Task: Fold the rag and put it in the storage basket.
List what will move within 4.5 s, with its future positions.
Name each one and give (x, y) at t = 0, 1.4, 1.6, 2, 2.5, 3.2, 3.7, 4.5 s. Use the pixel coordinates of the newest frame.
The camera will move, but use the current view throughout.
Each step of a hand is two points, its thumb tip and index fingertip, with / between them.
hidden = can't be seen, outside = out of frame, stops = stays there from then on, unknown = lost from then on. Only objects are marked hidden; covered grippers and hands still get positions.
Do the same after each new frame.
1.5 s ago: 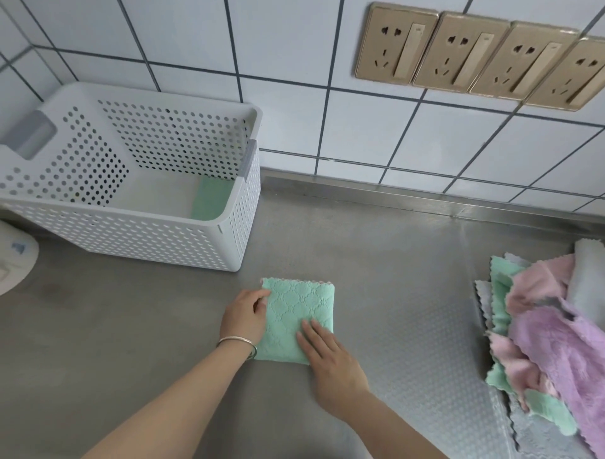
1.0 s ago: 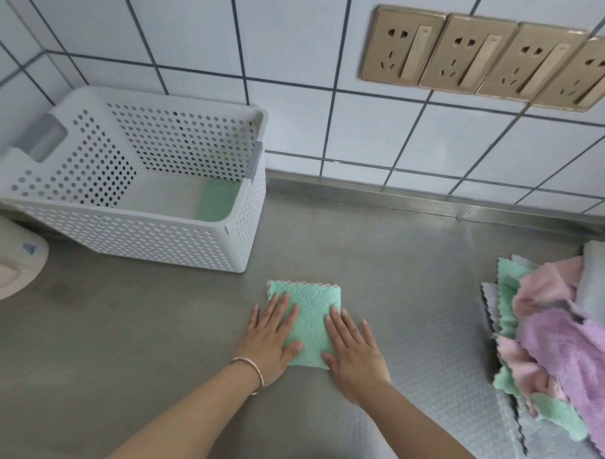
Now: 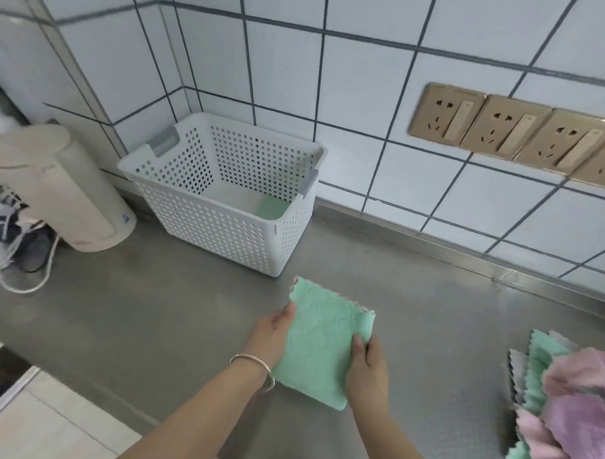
green rag: (323, 343) (219, 199) (220, 200) (219, 193) stops
purple and grey rag: (579, 426) (579, 426) (579, 426) (579, 426) (579, 426) outside outside (416, 355)
left hand: (295, 299)/(301, 315) (205, 185)/(204, 179) (208, 182)/(211, 184) (238, 162)/(234, 162) (301, 174)/(311, 175) (544, 418)/(543, 417) (589, 398)/(584, 366) (429, 296)/(429, 293)
right hand: (359, 336)/(350, 350) (246, 204)/(245, 206) (248, 201)/(247, 207) (234, 155)/(236, 162) (305, 184)/(303, 186) outside outside (446, 332)/(441, 275)

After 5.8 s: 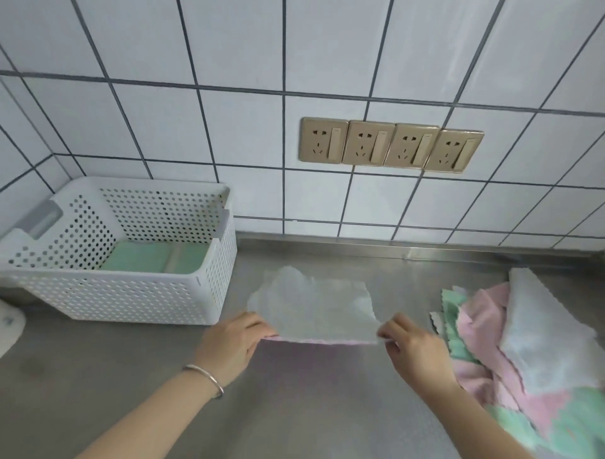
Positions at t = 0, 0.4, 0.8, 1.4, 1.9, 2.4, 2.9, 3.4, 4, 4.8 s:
purple and grey rag: (317, 310) (319, 358) (319, 360) (317, 352) (318, 353) (317, 352) (323, 402) (325, 387) (330, 385) (303, 373)
left hand: (256, 339)/(273, 340) (274, 427)/(274, 423) (261, 305)/(265, 315) (272, 317)/(267, 314) (283, 441)/(294, 412) (244, 387)/(260, 385) (250, 396)/(252, 399) (262, 347)/(258, 344) (280, 361)/(277, 343) (348, 362)/(355, 345)
right hand: (391, 345)/(384, 343) (366, 429)/(376, 414) (378, 322)/(375, 328) (362, 326)/(367, 321) (330, 432)/(318, 428) (396, 406)/(391, 402) (396, 413)/(401, 423) (387, 368)/(389, 377) (394, 374)/(407, 376) (355, 388)/(362, 381)

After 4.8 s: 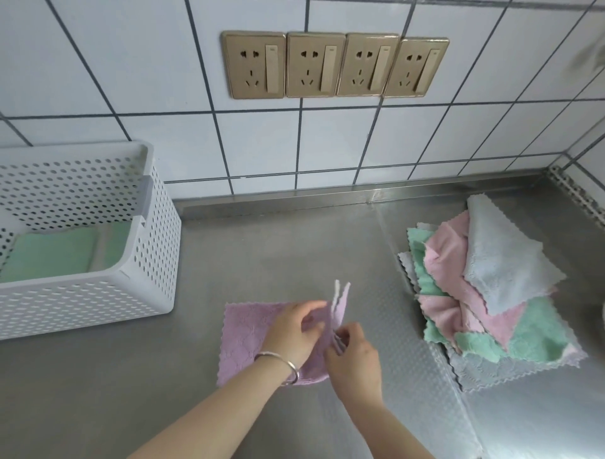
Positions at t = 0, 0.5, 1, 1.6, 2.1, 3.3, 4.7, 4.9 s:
purple and grey rag: (274, 341) (274, 336) (277, 331) (259, 343) (256, 342) (267, 371) (37, 251) (44, 256)
left hand: (320, 320)/(326, 301) (295, 309)/(286, 307) (270, 304)/(268, 310) (229, 323)/(226, 324) (228, 318)/(224, 315) (224, 360)/(233, 381) unknown
right hand: (331, 344)/(337, 336) (283, 374)/(292, 352) (285, 375)/(277, 340) (292, 375)/(278, 326) (285, 398)/(265, 360) (277, 355)/(271, 371) (79, 245)/(102, 242) (86, 254)/(85, 259)

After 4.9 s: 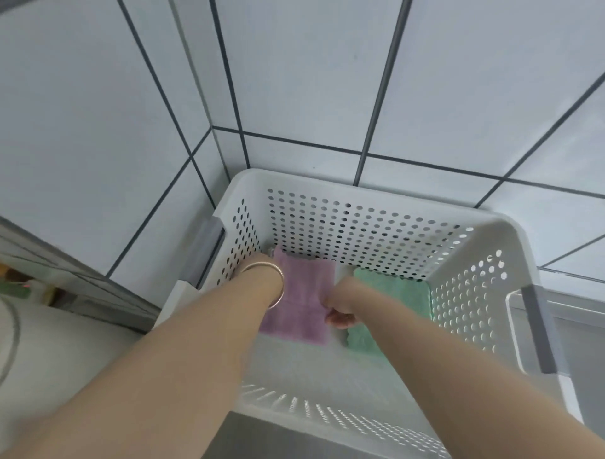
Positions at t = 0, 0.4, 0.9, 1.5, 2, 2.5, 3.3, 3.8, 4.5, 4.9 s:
left hand: (266, 263)/(253, 275) (263, 263)/(253, 268) (272, 253)/(271, 254) outside outside outside unknown
right hand: (329, 302)/(330, 309) (326, 305)/(328, 315) (343, 286)/(346, 292) outside outside outside unknown

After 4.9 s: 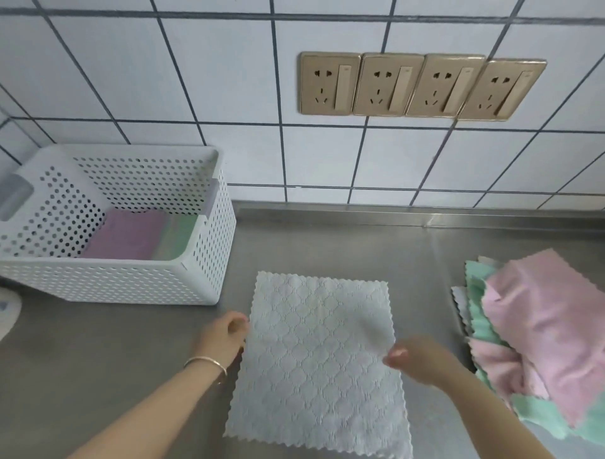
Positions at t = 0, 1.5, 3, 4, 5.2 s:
purple and grey rag: (320, 360) (320, 348) (325, 350) (323, 350) (292, 343)
left hand: (246, 322)/(251, 323) (257, 390)/(274, 391) (255, 319)/(249, 331) (347, 379)/(340, 329) (269, 321)/(271, 327)
right hand: (380, 354)/(384, 363) (395, 433)/(373, 411) (395, 329)/(397, 340) (388, 381)/(394, 385) (321, 404)/(309, 338)

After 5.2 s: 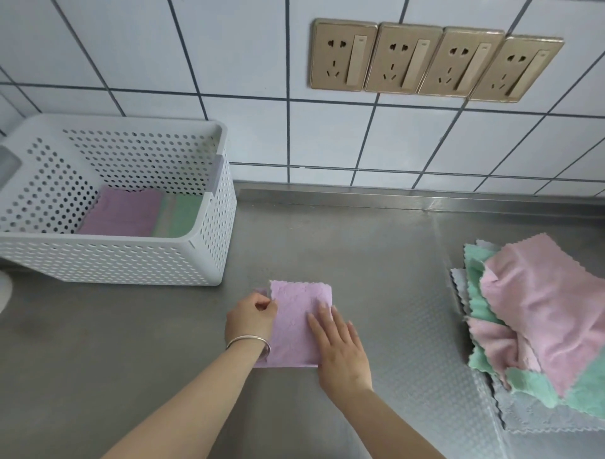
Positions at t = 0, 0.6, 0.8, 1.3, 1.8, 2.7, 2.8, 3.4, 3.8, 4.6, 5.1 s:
purple and grey rag: (295, 324) (287, 325) (286, 326) (292, 329) (287, 330) (145, 170) (130, 148) (186, 214) (195, 220) (179, 222) (179, 222)
left hand: (273, 302)/(275, 308) (252, 306)/(251, 303) (251, 308)/(248, 305) (281, 335)/(272, 304) (256, 324)/(244, 326) (75, 134)/(81, 180) (72, 121)/(76, 158) (163, 208)/(162, 213) (176, 213)/(173, 216) (168, 205)/(171, 185) (176, 229)/(185, 203)
right hand: (324, 381)/(312, 319) (316, 388)/(297, 335) (313, 396)/(292, 341) (310, 348)/(318, 332) (323, 329)/(323, 321) (202, 160)/(212, 178) (179, 139)/(189, 144) (209, 195)/(215, 201) (217, 206)/(223, 210) (194, 209)/(204, 198) (180, 224)/(190, 205)

